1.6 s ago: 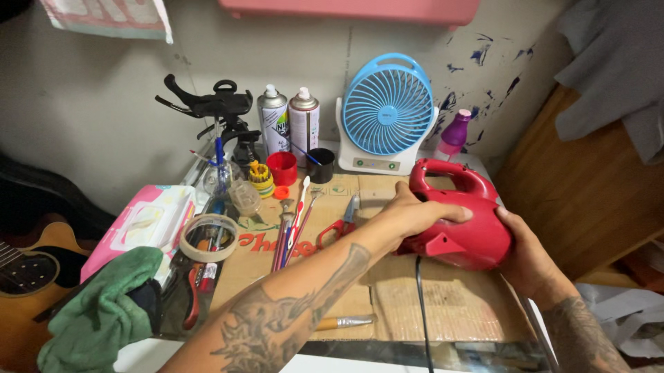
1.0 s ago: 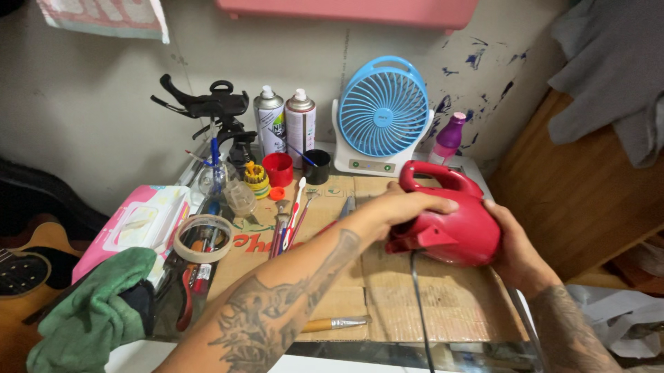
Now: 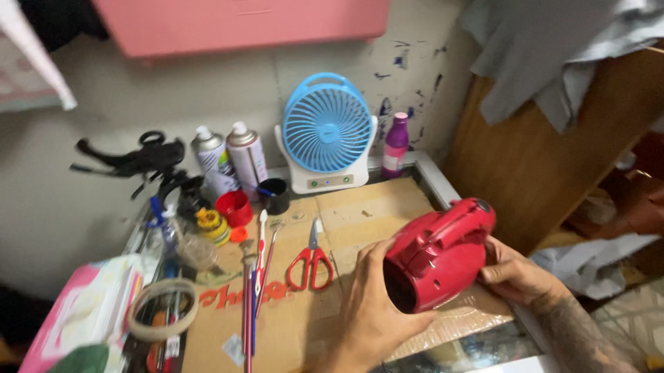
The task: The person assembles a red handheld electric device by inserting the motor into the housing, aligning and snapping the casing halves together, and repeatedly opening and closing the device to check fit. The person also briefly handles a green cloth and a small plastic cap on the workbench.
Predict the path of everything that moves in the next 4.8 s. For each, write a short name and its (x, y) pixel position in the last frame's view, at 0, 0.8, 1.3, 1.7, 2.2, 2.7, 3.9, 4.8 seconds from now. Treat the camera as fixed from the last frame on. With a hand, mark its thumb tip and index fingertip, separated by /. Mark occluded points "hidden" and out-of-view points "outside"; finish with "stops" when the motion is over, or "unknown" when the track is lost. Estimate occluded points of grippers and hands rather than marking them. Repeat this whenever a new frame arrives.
red handheld vacuum body with motor: (438, 257) (429, 242) (401, 225) (395, 225) (385, 220) (379, 220) (396, 220) (411, 216)
left hand: (437, 317)/(391, 235) (442, 290)/(389, 223) (417, 262)/(367, 218) (403, 260)/(362, 221) (388, 247)/(349, 230) (377, 241)/(343, 232) (400, 252)/(351, 219) (427, 256)/(358, 206)
right hand: (486, 272)/(451, 231) (470, 285)/(469, 200) (426, 281)/(419, 219) (483, 342)/(475, 328) (473, 340)/(471, 337) (416, 224)/(419, 223) (413, 186)/(396, 190) (454, 201)/(426, 196)

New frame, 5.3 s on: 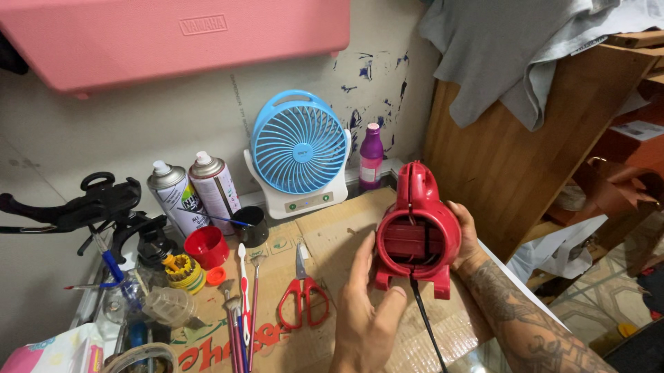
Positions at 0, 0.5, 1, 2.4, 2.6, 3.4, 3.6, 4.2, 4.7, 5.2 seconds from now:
red handheld vacuum body with motor: (417, 230) (428, 232) (403, 227) (377, 245) (387, 247) (400, 238) (404, 236) (383, 248) (368, 250) (334, 272)
left hand: (398, 285)/(376, 230) (402, 292)/(390, 221) (417, 273)/(371, 227) (380, 298)/(345, 236) (394, 300)/(359, 246) (395, 298)/(344, 243) (396, 298)/(336, 240) (367, 295)/(340, 236) (305, 290)/(311, 244) (266, 302)/(290, 269)
right hand: (451, 199)/(422, 206) (460, 199)/(422, 204) (441, 206)/(411, 208) (422, 238)/(396, 202) (426, 244)/(398, 210) (436, 233)/(413, 209) (441, 231)/(416, 210) (413, 248)/(396, 207) (411, 304)/(447, 197) (328, 344)/(440, 226)

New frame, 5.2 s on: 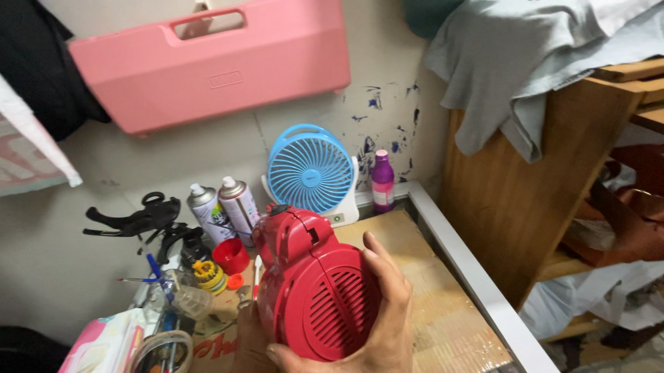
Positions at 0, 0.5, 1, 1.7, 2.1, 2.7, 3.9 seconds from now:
red handheld vacuum body with motor: (316, 288) (318, 277) (380, 269) (382, 270) (363, 250) (370, 262) (375, 257)
red plastic casing half: hidden hidden hidden hidden (397, 291) (414, 321) (418, 329)
left hand: (267, 309)/(296, 282) (274, 298)/(298, 269) (354, 301)/(336, 248) (330, 237)/(349, 245) (333, 237)/(346, 243) (331, 229)/(344, 235) (328, 223)/(342, 232)
right hand: (279, 347)/(378, 254) (296, 334)/(380, 241) (417, 254)/(412, 222) (421, 263)/(417, 250) (437, 281)/(433, 257) (459, 322)/(459, 286) (488, 331)/(473, 304)

